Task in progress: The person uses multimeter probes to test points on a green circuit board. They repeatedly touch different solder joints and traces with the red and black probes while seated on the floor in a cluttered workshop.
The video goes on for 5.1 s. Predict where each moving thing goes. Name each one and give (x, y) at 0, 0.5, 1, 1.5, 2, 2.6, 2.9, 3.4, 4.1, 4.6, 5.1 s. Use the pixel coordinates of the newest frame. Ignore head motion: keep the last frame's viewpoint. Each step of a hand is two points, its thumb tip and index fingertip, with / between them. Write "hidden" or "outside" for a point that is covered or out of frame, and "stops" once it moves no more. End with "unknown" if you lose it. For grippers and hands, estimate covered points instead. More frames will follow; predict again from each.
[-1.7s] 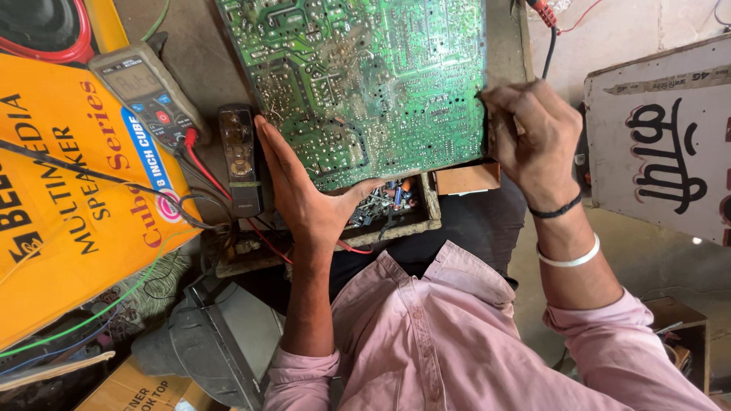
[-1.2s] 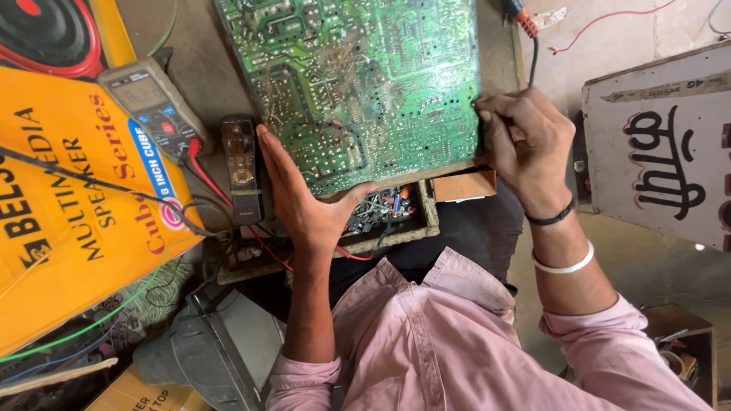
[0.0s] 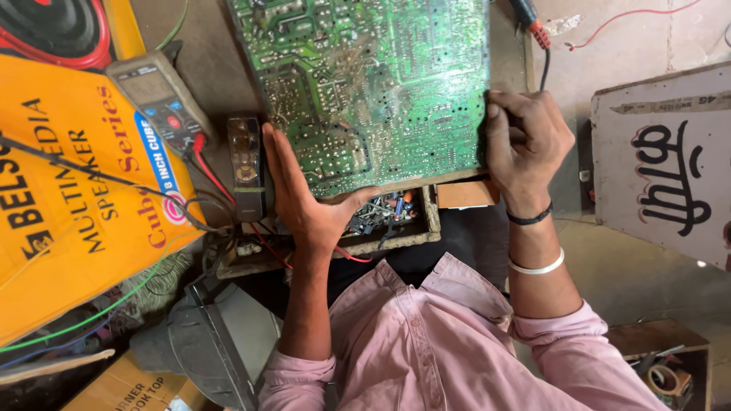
left hand: (378, 186)/(276, 133) (296, 150)/(260, 123) (275, 152)/(269, 146) (269, 157)/(274, 148) (268, 156)/(269, 140) (271, 156)/(269, 139) (272, 152)/(267, 135) (273, 155)/(268, 138) (274, 150)/(271, 132) (280, 151)/(275, 131) (276, 156)/(273, 134)
right hand: (496, 104)/(498, 98) (493, 104)/(495, 101) (489, 112)/(496, 110) (442, 159)/(448, 157) (409, 232)/(407, 229) (485, 162)/(489, 156) (500, 151)/(501, 145) (512, 148)/(509, 151) (530, 117)/(533, 117) (497, 131)/(489, 128) (530, 134)/(525, 127)

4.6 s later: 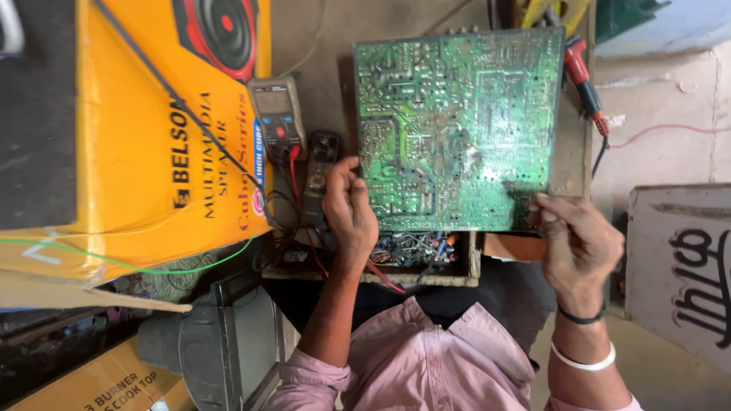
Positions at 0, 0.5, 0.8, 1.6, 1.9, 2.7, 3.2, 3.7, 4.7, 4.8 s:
small thin metal tool: hidden hidden hidden (475, 143) (471, 140) hidden hidden hidden (545, 207) (536, 197)
right hand: (555, 203)/(548, 199) (584, 212)/(580, 205) (550, 210)/(545, 201) (486, 154)/(489, 147) (481, 145)/(482, 144) (461, 170)/(458, 165) (488, 185)/(484, 171) (475, 200)/(473, 178) (529, 201)/(530, 190) (550, 192)/(548, 181)

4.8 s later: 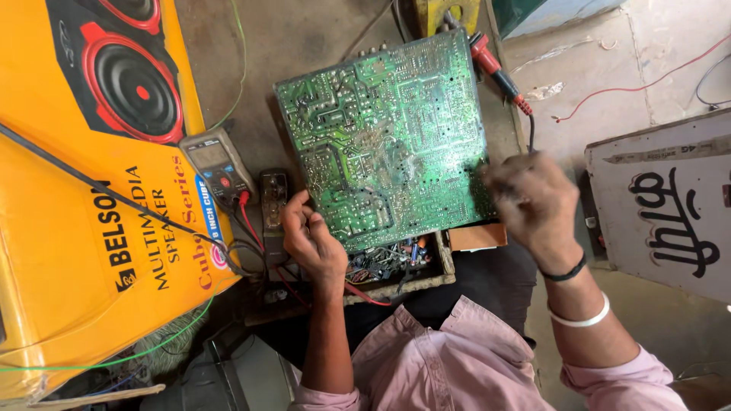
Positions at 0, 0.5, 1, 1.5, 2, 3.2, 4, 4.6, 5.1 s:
small thin metal tool: (483, 192) (428, 155) (420, 209) (434, 212) (431, 209) hidden hidden hidden hidden
right hand: (496, 184)/(491, 175) (458, 164)/(449, 163) (415, 196)/(400, 184) (428, 197)/(415, 190) (420, 194)/(410, 188) (435, 191)/(416, 177) (437, 184)/(420, 174) (423, 180)/(414, 177) (418, 179)/(413, 175)

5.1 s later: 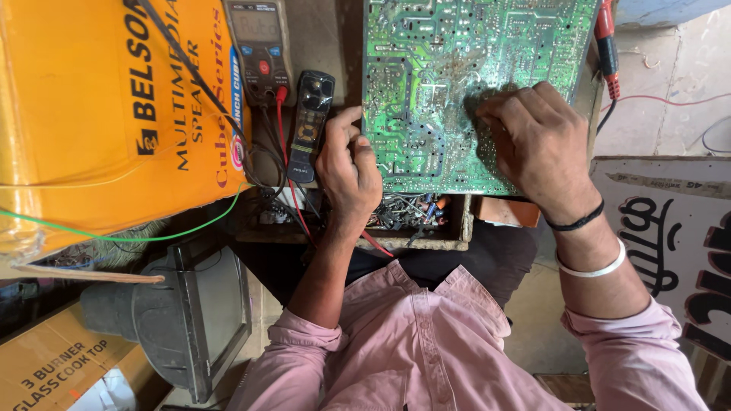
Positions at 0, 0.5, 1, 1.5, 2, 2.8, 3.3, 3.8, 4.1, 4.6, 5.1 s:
small thin metal tool: hidden hidden hidden hidden (519, 109) (456, 199) (514, 198) (480, 238) hidden hidden hidden
right hand: (489, 120)/(489, 114) (491, 119)/(493, 113) (495, 119)/(494, 114) (497, 127)/(493, 118) (534, 134)/(528, 130) (456, 186)/(447, 173) (495, 171)/(493, 174) (477, 215)/(484, 221) (521, 197)/(532, 198) (534, 191)/(547, 189) (529, 193)/(537, 194)

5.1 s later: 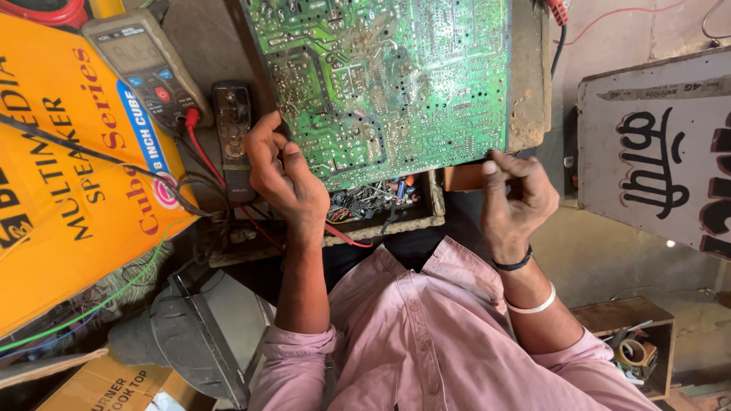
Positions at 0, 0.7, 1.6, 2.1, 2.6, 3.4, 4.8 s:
small thin metal tool: hidden hidden (374, 214) hidden hidden (366, 210) (421, 207)
right hand: (485, 161)/(494, 160) (485, 170)/(491, 169) (351, 196)/(355, 191) (347, 192)/(353, 190) (344, 193)/(349, 192) (344, 194)/(346, 190) (402, 190)/(406, 187)

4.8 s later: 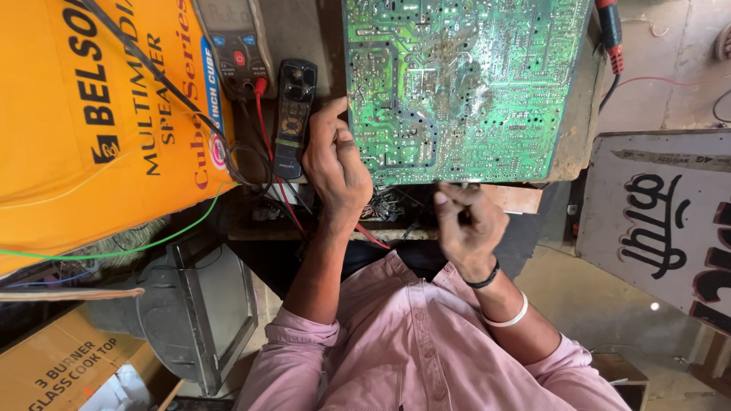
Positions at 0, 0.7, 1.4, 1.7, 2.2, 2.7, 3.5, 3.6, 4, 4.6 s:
right hand: (446, 192)/(450, 191) (440, 185)/(443, 182) (436, 181)/(440, 178) (435, 183)/(440, 179) (431, 189)/(435, 186) (435, 185)/(439, 181) (422, 185)/(427, 181) (425, 181)/(430, 177) (423, 181)/(427, 177) (423, 178)/(426, 172)

